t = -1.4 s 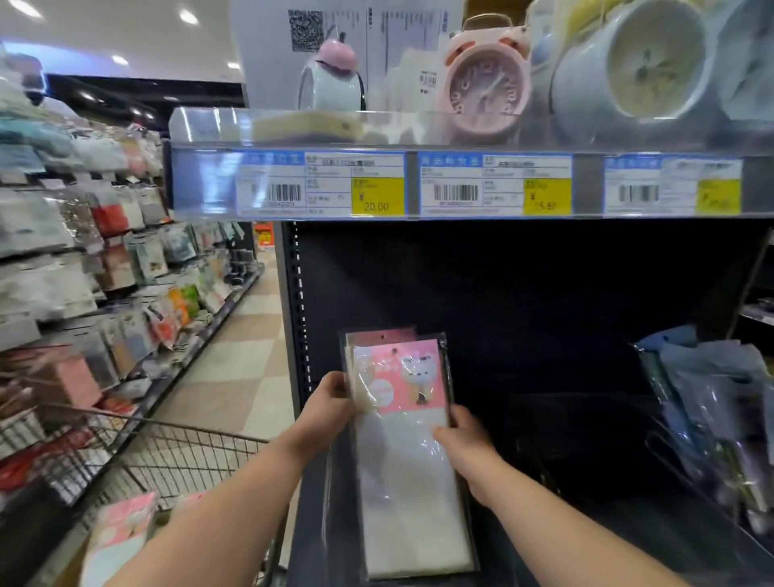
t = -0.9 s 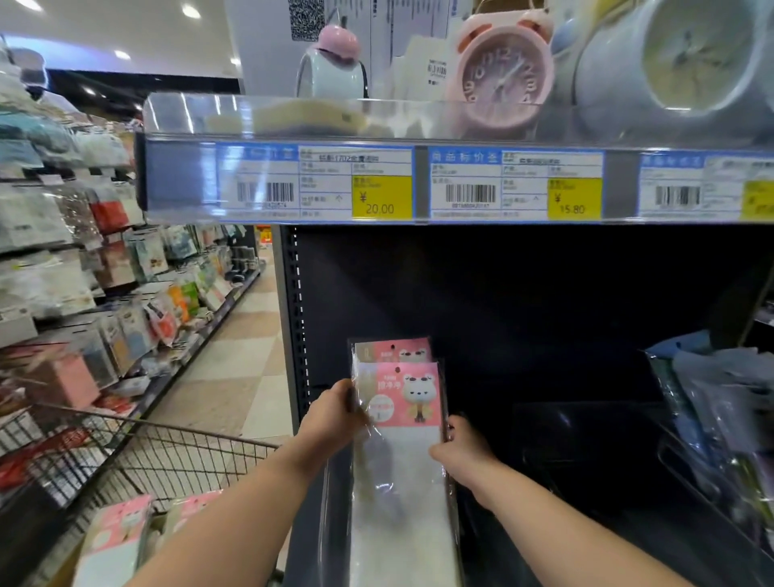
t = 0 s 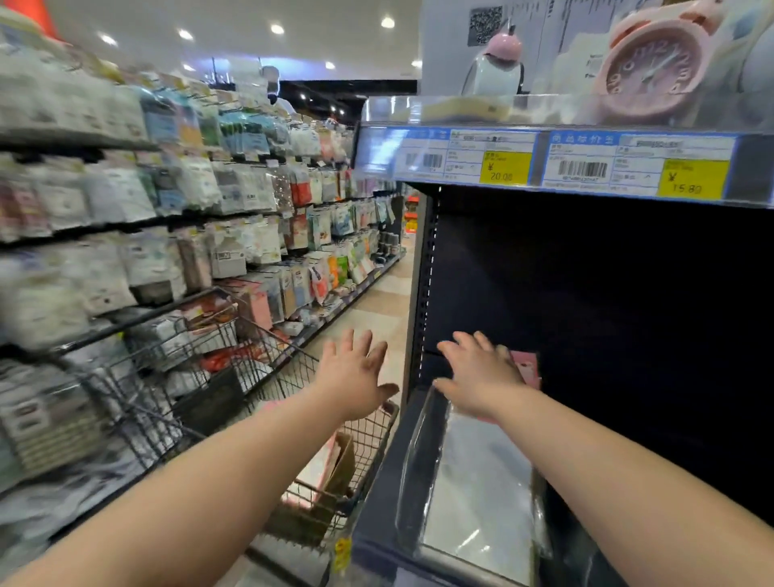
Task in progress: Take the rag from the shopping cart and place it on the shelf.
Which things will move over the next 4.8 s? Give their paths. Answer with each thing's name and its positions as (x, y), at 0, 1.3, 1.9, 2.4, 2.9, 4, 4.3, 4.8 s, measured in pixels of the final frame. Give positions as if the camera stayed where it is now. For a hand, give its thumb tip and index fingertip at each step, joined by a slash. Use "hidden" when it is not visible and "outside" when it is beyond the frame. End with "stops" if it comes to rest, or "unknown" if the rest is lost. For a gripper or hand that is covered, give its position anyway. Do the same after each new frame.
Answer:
packaged green-edged rag: (259, 435) (259, 435) (259, 435) (259, 435) (260, 435) (260, 442) (264, 414) (256, 362)
packaged pink-edged rag: (314, 470) (314, 470) (314, 470) (314, 470) (311, 472) (298, 482) (313, 449) (310, 381)
left hand: (398, 380)/(384, 334) (170, 397)/(175, 364) (233, 378)/(235, 359) (252, 412)/(258, 399) (253, 438)/(253, 428) (255, 437)/(256, 435) (258, 414)/(262, 410) (248, 362)/(252, 356)
right hand: (432, 373)/(438, 339) (236, 390)/(253, 369) (285, 381)/(294, 372) (300, 416)/(313, 407) (307, 446)/(323, 446) (305, 451)/(312, 453) (315, 422)/(320, 423) (309, 361)/(309, 359)

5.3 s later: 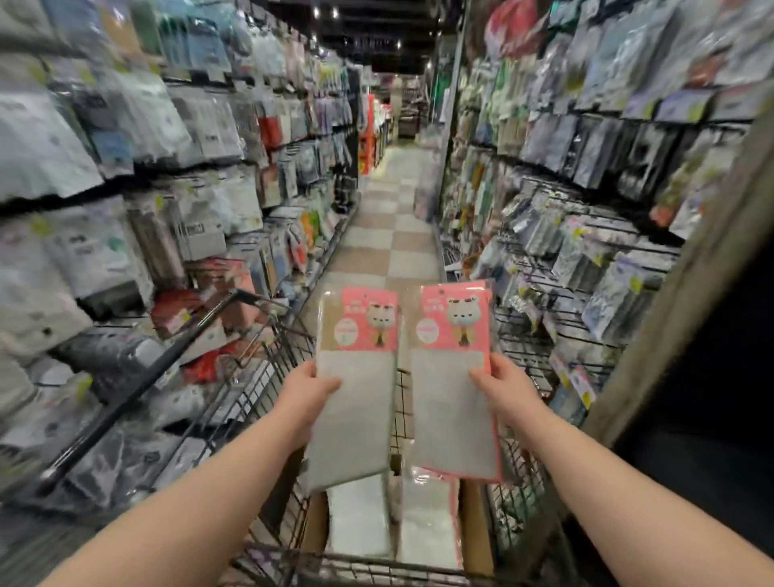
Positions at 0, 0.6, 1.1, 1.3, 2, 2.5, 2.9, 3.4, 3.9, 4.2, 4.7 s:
packaged green-edged rag: (354, 387) (497, 482) outside outside outside outside outside outside outside outside outside
packaged pink-edged rag: (453, 381) outside hidden hidden hidden outside outside outside outside outside outside
left hand: (337, 387)/(339, 373) (470, 488)/(484, 460) outside outside outside outside outside outside outside outside outside
right hand: (472, 374)/(466, 365) outside unknown

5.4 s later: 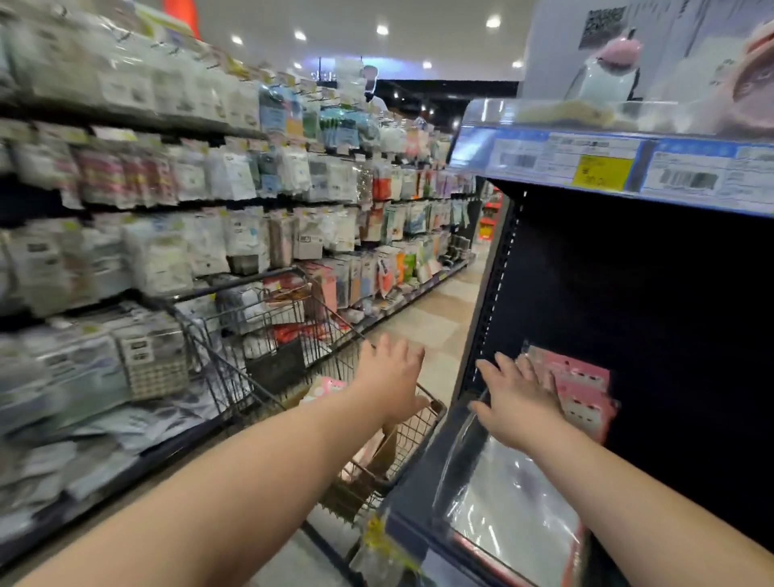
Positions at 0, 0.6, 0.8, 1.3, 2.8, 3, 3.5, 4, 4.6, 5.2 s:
packaged green-edged rag: (322, 392) (322, 392) (322, 392) (322, 392) (316, 414) (316, 419) (313, 416) (317, 373) (318, 316) (307, 319)
packaged pink-edged rag: (365, 458) (365, 458) (365, 458) (365, 458) (353, 445) (355, 453) (355, 443) (364, 383) (347, 310) (310, 314)
left hand: (431, 396)/(422, 337) (241, 356)/(243, 314) (223, 356)/(228, 317) (250, 346)/(253, 318) (309, 409)/(308, 404) (309, 410)/(302, 405) (311, 402)/(306, 403) (315, 361)/(318, 358) (312, 305)/(316, 302) (298, 306)/(309, 304)
right hand: (468, 393)/(477, 351) (287, 365)/(306, 336) (270, 368)/(290, 340) (302, 363)/(318, 343) (357, 431)/(372, 437) (358, 437)/(374, 445) (363, 427)/(369, 434) (368, 376)/(372, 376) (358, 313)/(363, 310) (334, 318)/(344, 313)

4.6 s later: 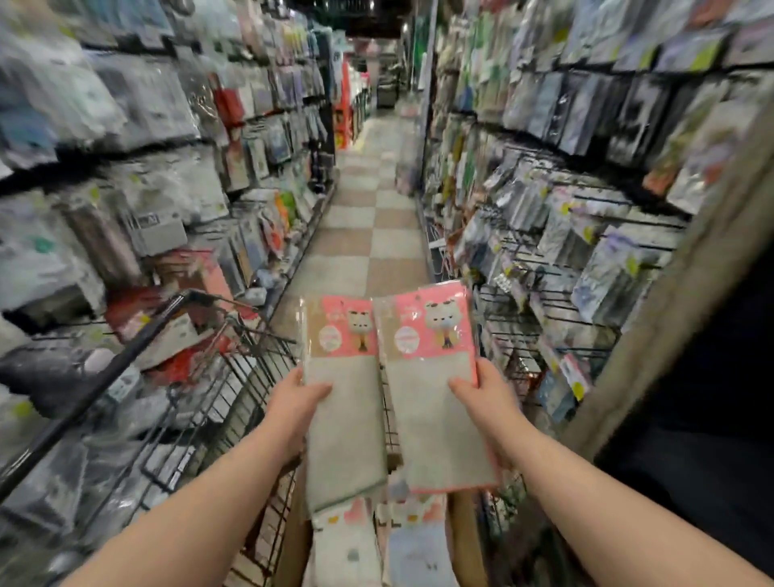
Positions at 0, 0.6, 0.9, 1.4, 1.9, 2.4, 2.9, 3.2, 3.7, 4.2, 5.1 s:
packaged green-edged rag: (342, 399) (475, 509) outside outside outside outside outside outside outside outside outside
packaged pink-edged rag: (435, 387) outside hidden hidden hidden outside outside outside outside outside hidden
left hand: (329, 391)/(328, 377) (453, 508)/(463, 477) outside outside outside outside outside outside outside outside outside
right hand: (451, 380)/(453, 370) outside unknown

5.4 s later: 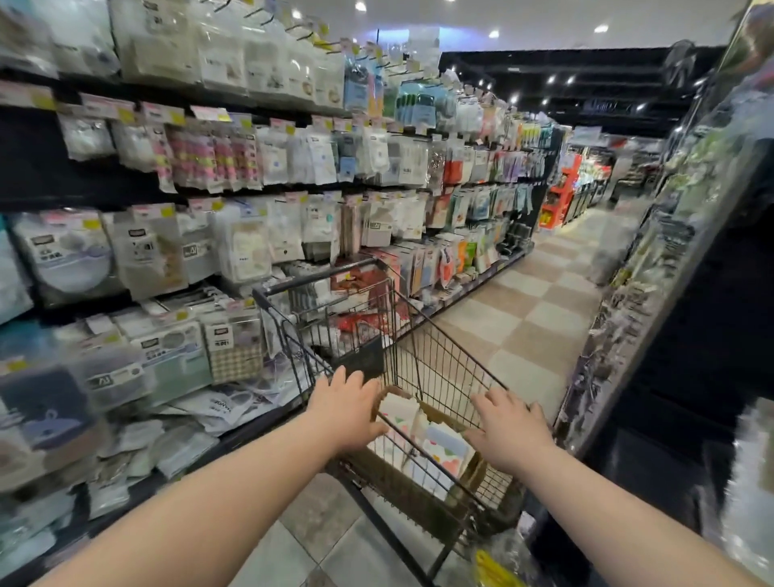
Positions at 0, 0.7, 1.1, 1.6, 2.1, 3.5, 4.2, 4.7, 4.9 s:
cream towel with fruit-print band: (394, 430) (394, 430) (394, 430) (394, 430) (391, 429) (415, 369) (419, 285) (448, 310) (490, 344)
light blue towel with fruit-print band: (439, 458) (439, 458) (439, 458) (439, 458) (435, 463) (453, 383) (460, 299) (468, 329) (519, 391)
left hand: (390, 422)/(375, 374) (379, 376)/(374, 350) (405, 368)/(397, 355) (406, 400)/(404, 389) (394, 422)/(388, 415) (412, 367)/(412, 363) (417, 280)/(420, 278) (442, 298)/(455, 293) (484, 325)/(499, 318)
right hand: (460, 425)/(469, 392) (421, 389)/(435, 375) (446, 384)/(454, 374) (449, 421)/(458, 421) (445, 457)/(452, 462) (458, 386)/(461, 389) (476, 296)/(483, 301) (504, 323)/(509, 329) (569, 386)/(584, 398)

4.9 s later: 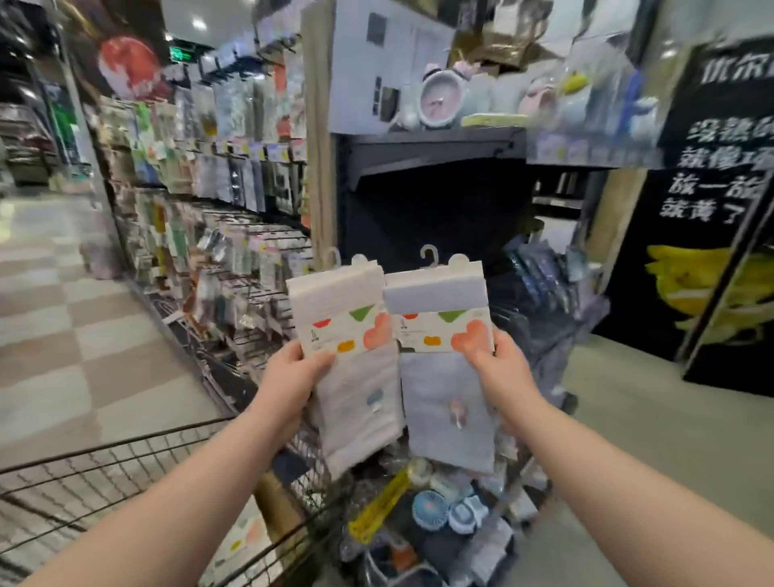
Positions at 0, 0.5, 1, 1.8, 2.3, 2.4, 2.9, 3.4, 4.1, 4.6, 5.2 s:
cream towel with fruit-print band: (351, 366) (622, 362) (655, 340) (552, 264) (524, 280) (519, 280) (499, 295) (485, 260) (494, 257) hidden hidden
light blue towel with fruit-print band: (444, 363) (757, 360) outside (626, 256) (586, 250) (579, 251) (549, 266) (517, 296) (517, 298) (517, 298) hidden
left hand: (331, 357)/(334, 340) (613, 347)/(610, 328) (650, 320)/(643, 306) (544, 252)/(544, 245) (519, 272)/(517, 266) (513, 271)/(509, 266) (488, 274)/(475, 269) (480, 271)/(478, 271) (493, 252)/(474, 239) (485, 273)/(459, 254) (479, 383)/(435, 365)
right hand: (455, 333)/(463, 331) (749, 334)/(764, 331) outside (624, 243)/(622, 241) (578, 238)/(573, 239) (570, 241)/(566, 241) (539, 260)/(530, 259) (508, 286)/(502, 290) (509, 250)/(498, 232) (492, 269)/(473, 249) (475, 351)/(442, 325)

